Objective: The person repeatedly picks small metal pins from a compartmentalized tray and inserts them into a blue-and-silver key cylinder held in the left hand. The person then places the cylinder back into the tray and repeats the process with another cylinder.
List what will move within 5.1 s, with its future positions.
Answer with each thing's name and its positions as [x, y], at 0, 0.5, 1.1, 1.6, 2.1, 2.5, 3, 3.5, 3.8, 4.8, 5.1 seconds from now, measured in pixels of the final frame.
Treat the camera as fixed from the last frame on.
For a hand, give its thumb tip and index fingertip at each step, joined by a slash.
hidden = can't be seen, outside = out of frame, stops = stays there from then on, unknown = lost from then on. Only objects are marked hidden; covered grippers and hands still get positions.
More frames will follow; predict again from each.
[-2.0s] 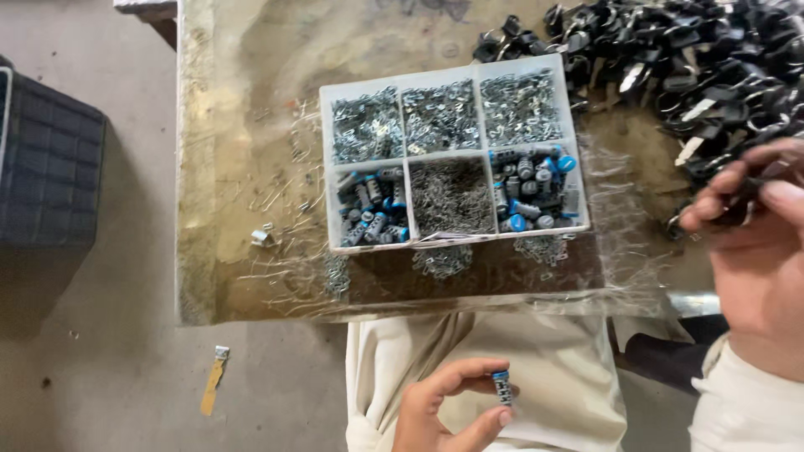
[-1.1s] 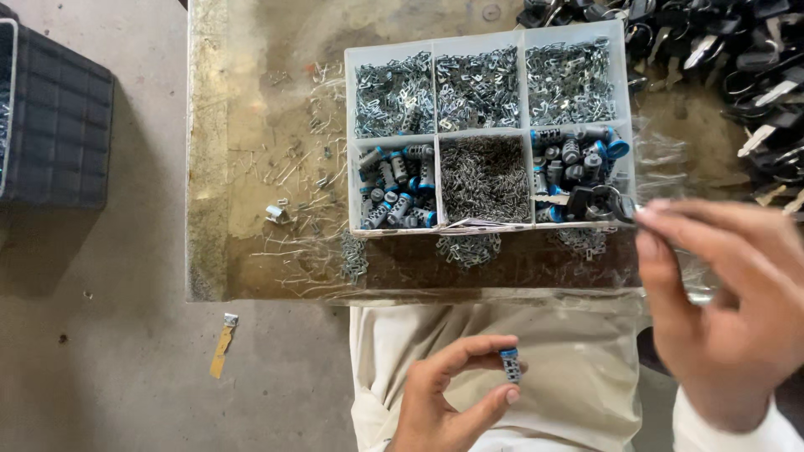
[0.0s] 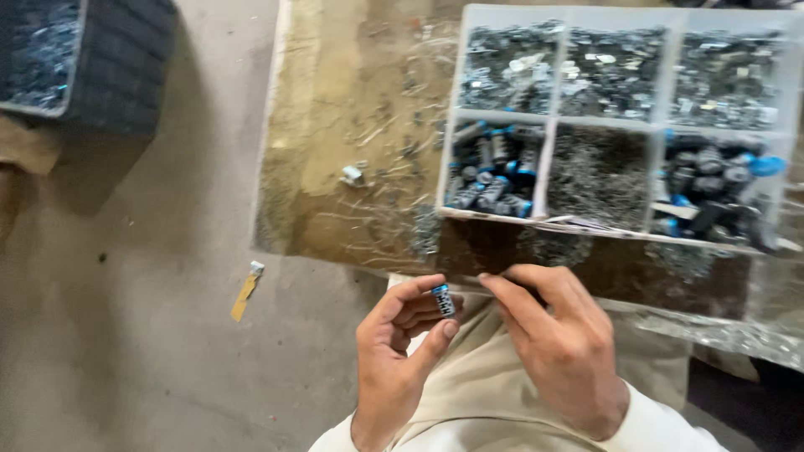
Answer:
blue-and-silver lock cylinder: [443, 300] [533, 332] [558, 346] [571, 351] [579, 345] [580, 347] [569, 348] [447, 300] [450, 297] [554, 336] [561, 340]
small metal wafer pin: hidden hidden hidden hidden [601, 346] [603, 364] hidden hidden hidden hidden hidden
left hand: [453, 326]/[439, 280] [542, 359]/[531, 305] [558, 374]/[564, 317] [573, 380]/[569, 330] [586, 374]/[577, 322] [585, 377]/[580, 324] [569, 378]/[571, 322] [457, 322]/[446, 278] [458, 321]/[446, 277] [558, 364]/[555, 307] [563, 369]/[558, 313]
right hand: [501, 303]/[495, 274] [559, 347]/[569, 327] [573, 351]/[580, 331] [672, 316]/[691, 291] [614, 352]/[629, 337] [616, 365]/[628, 351] [594, 357]/[597, 335] [474, 285]/[454, 238] [484, 287]/[478, 248] [567, 349]/[573, 333] [572, 358]/[573, 332]

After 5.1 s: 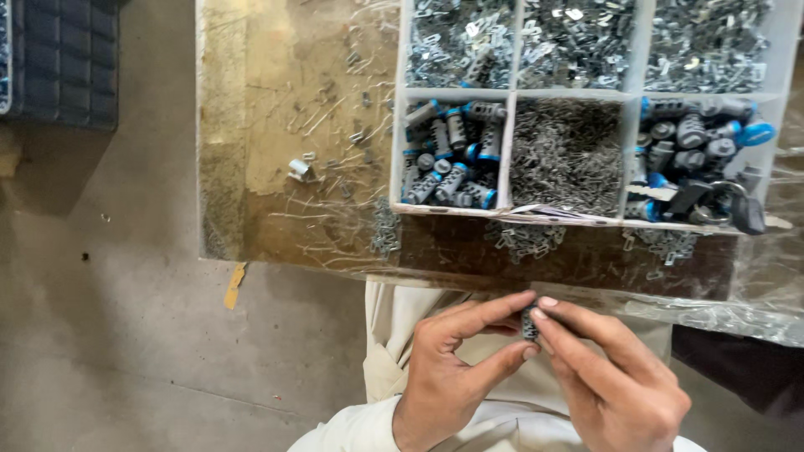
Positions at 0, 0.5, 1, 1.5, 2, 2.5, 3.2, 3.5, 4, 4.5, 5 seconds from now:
blue-and-silver lock cylinder: [530, 324] [546, 330] [549, 334] [545, 333] [539, 328] [522, 313] [529, 320] [545, 327] [542, 320] [548, 326] [552, 330]
left hand: [532, 354]/[527, 294] [551, 362]/[541, 309] [553, 366]/[548, 308] [547, 366]/[547, 306] [543, 359]/[541, 299] [526, 343]/[521, 287] [536, 350]/[527, 291] [548, 359]/[545, 297] [549, 352]/[543, 294] [552, 357]/[547, 300] [552, 362]/[551, 300]
right hand: [544, 341]/[543, 314] [648, 322]/[654, 295] [573, 345]/[587, 327] [557, 346]/[570, 329] [583, 331]/[580, 310] [568, 295]/[574, 274] [564, 332]/[575, 310] [557, 342]/[565, 323] [625, 291]/[634, 265] [575, 353]/[583, 333] [572, 342]/[584, 326]

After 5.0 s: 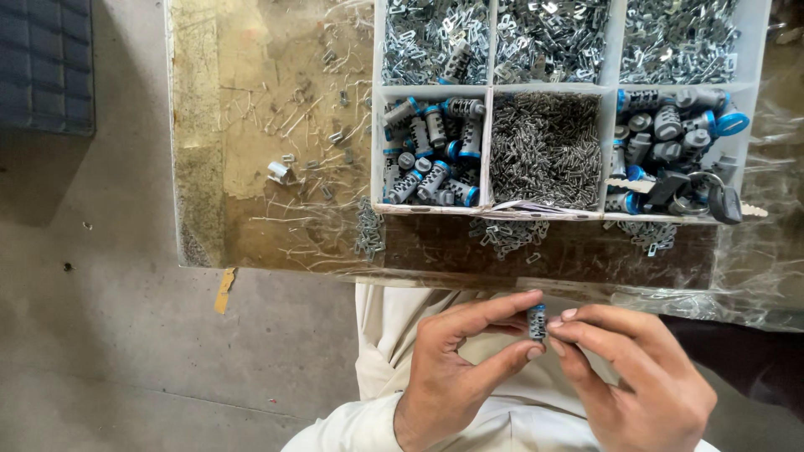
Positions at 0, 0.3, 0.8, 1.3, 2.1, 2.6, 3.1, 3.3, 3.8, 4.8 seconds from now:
blue-and-silver lock cylinder: [536, 323] [536, 319] [538, 334] [536, 320] [540, 340] hidden hidden hidden hidden hidden
bunch of black-headed keys: [688, 193] [688, 193] [688, 193] [641, 314] [576, 325] hidden hidden hidden hidden hidden
blue-and-silver lock cylinder: hidden hidden hidden hidden hidden hidden [533, 262] [531, 275] [586, 116] [573, 135]
left hand: [537, 354]/[535, 293] [532, 349]/[533, 290] [540, 352]/[535, 318] [534, 337]/[536, 303] [538, 324]/[523, 257] [466, 154]/[463, 127] [507, 271]/[510, 234] [537, 291]/[547, 233] [578, 153]/[610, 74] [560, 173]/[592, 99]
right hand: [557, 333]/[568, 317] [567, 333]/[573, 306] [621, 285]/[647, 248] [656, 306]/[649, 287] [534, 339]/[531, 308] [614, 282]/[630, 218] [536, 278]/[549, 238] [548, 287]/[535, 253] [580, 175]/[594, 132] [609, 169]/[618, 161]

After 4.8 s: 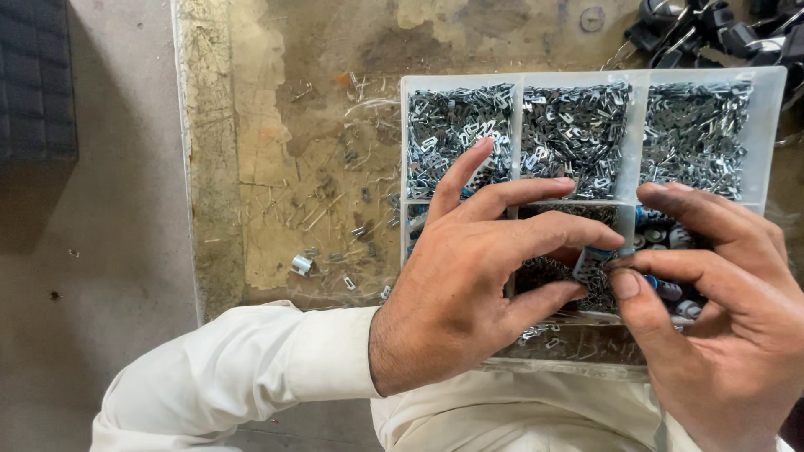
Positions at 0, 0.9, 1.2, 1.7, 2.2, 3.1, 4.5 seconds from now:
right hand: [623, 275]/[631, 267] [615, 279]/[627, 269] [610, 284]/[627, 265] [611, 282]/[625, 274] [609, 285]/[624, 271] [616, 278]/[633, 268] [610, 289]/[627, 285]

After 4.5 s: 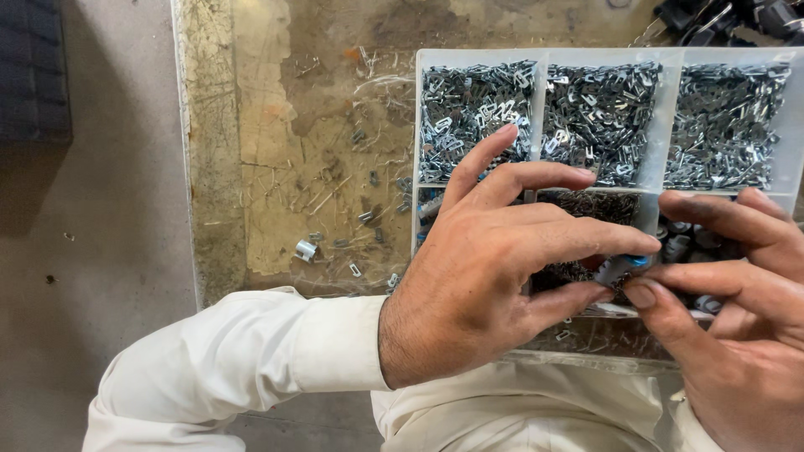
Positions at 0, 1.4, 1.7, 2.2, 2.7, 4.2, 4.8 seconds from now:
blue-and-silver lock cylinder: [621, 267] [620, 266] [619, 266] [656, 260] [565, 431] [537, 406] [546, 393]
bunch of black-headed keys: hidden hidden hidden hidden outside [747, 304] [747, 304]
left hand: [603, 300]/[655, 242] [601, 305]/[651, 244] [606, 303]/[648, 243] [645, 295]/[695, 225] outside/[558, 405] [543, 441]/[533, 379] [549, 429]/[542, 368]
right hand: [632, 286]/[650, 282] [633, 284]/[647, 269] [631, 276]/[648, 271] outside outside [659, 369]/[679, 347] [614, 371]/[640, 350]

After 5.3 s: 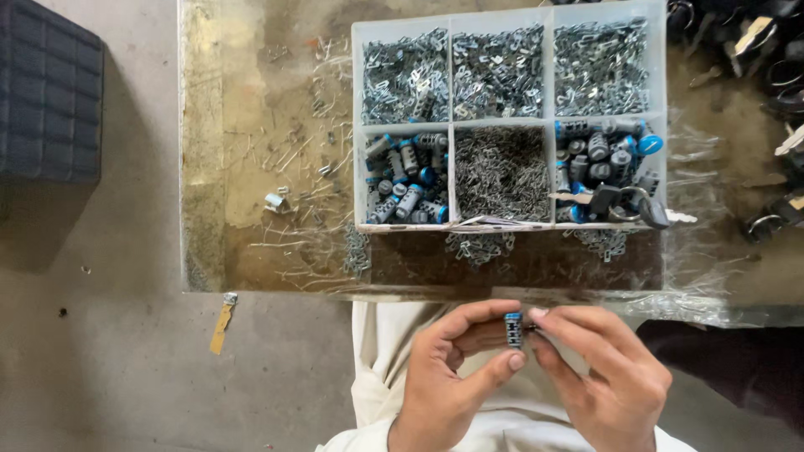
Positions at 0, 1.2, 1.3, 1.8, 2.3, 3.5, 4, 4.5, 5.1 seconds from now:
blue-and-silver lock cylinder: [514, 330] [511, 337] [503, 328] [493, 321] [505, 329] [386, 307] [386, 307] [396, 304] [439, 319]
small metal wafer pin: hidden hidden hidden hidden hidden hidden hidden [412, 260] [457, 321]
left hand: [522, 359]/[514, 306] [517, 363]/[511, 303] [509, 359]/[499, 298] [504, 349]/[491, 296] [514, 358]/[503, 302] [398, 331]/[382, 288] [396, 331]/[387, 287] [406, 329]/[396, 285] [446, 347]/[440, 297]
right hand: [536, 339]/[541, 319] [526, 324]/[532, 298] [530, 309]/[539, 281] [518, 331]/[521, 307] [525, 334]/[530, 315] [411, 276]/[376, 237] [417, 280]/[395, 241] [430, 297]/[421, 267] [464, 322]/[466, 306]

